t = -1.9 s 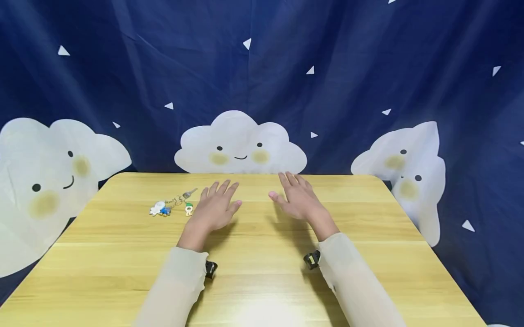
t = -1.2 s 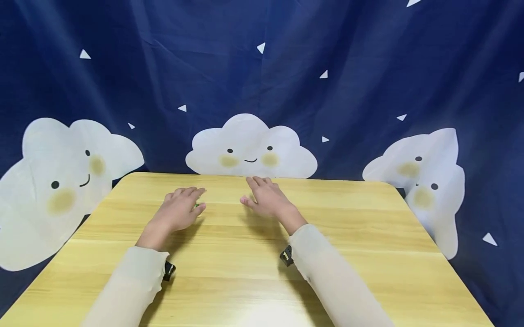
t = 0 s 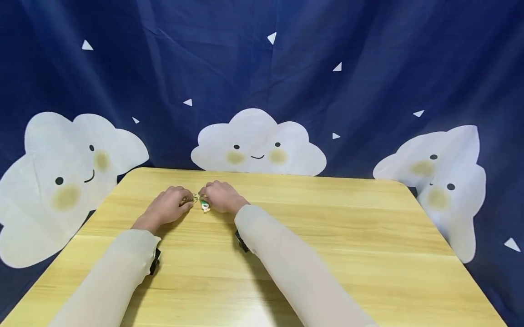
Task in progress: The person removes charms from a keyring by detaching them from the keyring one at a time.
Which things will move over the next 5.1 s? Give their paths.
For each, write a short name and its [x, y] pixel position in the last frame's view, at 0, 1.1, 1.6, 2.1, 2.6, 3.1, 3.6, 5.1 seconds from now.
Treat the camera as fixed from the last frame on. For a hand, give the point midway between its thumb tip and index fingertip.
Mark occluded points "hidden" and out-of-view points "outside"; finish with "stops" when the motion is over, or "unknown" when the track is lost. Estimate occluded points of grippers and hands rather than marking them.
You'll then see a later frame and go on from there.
keyring with key and blue and white charms: [194, 199] [189, 201] [191, 194] [205, 185] [231, 183] [271, 193] [305, 202] [292, 215]
green and white figure charm: [205, 206] [203, 203] [200, 190] [208, 180] [231, 176] [259, 183] [285, 193] [279, 212]
left hand: [190, 204] [186, 196] [181, 182] [188, 169] [211, 163] [238, 170] [264, 177] [275, 183]
right hand: [200, 198] [197, 193] [193, 180] [203, 167] [226, 161] [256, 169] [282, 181] [290, 194]

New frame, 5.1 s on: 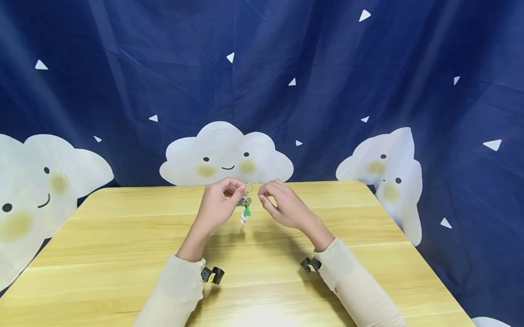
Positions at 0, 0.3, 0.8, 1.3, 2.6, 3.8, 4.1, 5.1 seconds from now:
keyring with key and blue and white charms: [244, 203] [247, 202] [249, 202] [253, 206] [248, 203] [251, 210] [253, 210] [256, 207]
green and white figure charm: [247, 214] [253, 214] [254, 207] [261, 202] [255, 201] [258, 207] [259, 207] [267, 207]
left hand: [244, 189] [244, 188] [244, 187] [245, 193] [246, 186] [248, 194] [249, 195] [255, 192]

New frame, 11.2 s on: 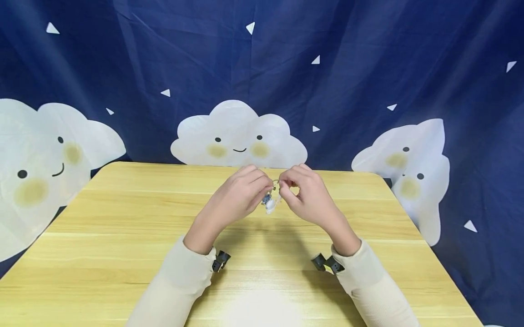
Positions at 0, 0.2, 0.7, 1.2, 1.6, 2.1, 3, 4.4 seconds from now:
left hand: [269, 188] [271, 187] [270, 181] [269, 174] stops

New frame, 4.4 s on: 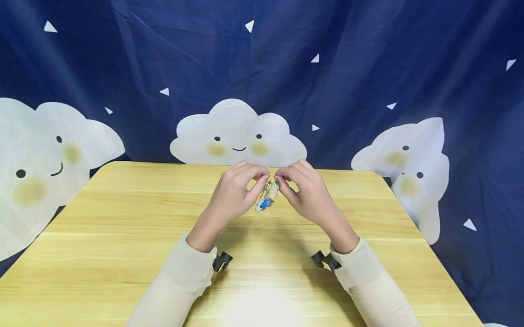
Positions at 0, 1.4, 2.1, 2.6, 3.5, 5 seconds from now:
green and white figure charm: [276, 187] [275, 188] [276, 188] [276, 190] [277, 189] [288, 200]
right hand: [276, 177] [274, 179] [274, 179] [273, 180] [274, 180] [287, 191]

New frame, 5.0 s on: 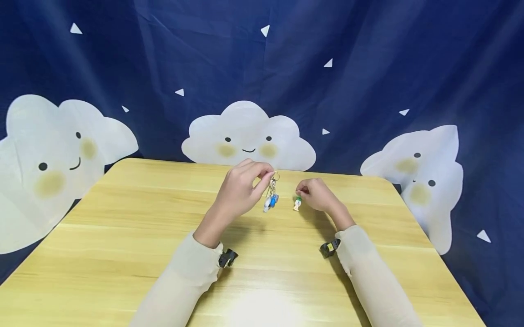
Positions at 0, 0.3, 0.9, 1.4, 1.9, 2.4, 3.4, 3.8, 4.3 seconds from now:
right hand: [295, 194] [295, 194] [291, 189] [291, 185] [288, 180] [281, 185] [274, 194] [279, 189] [287, 185]

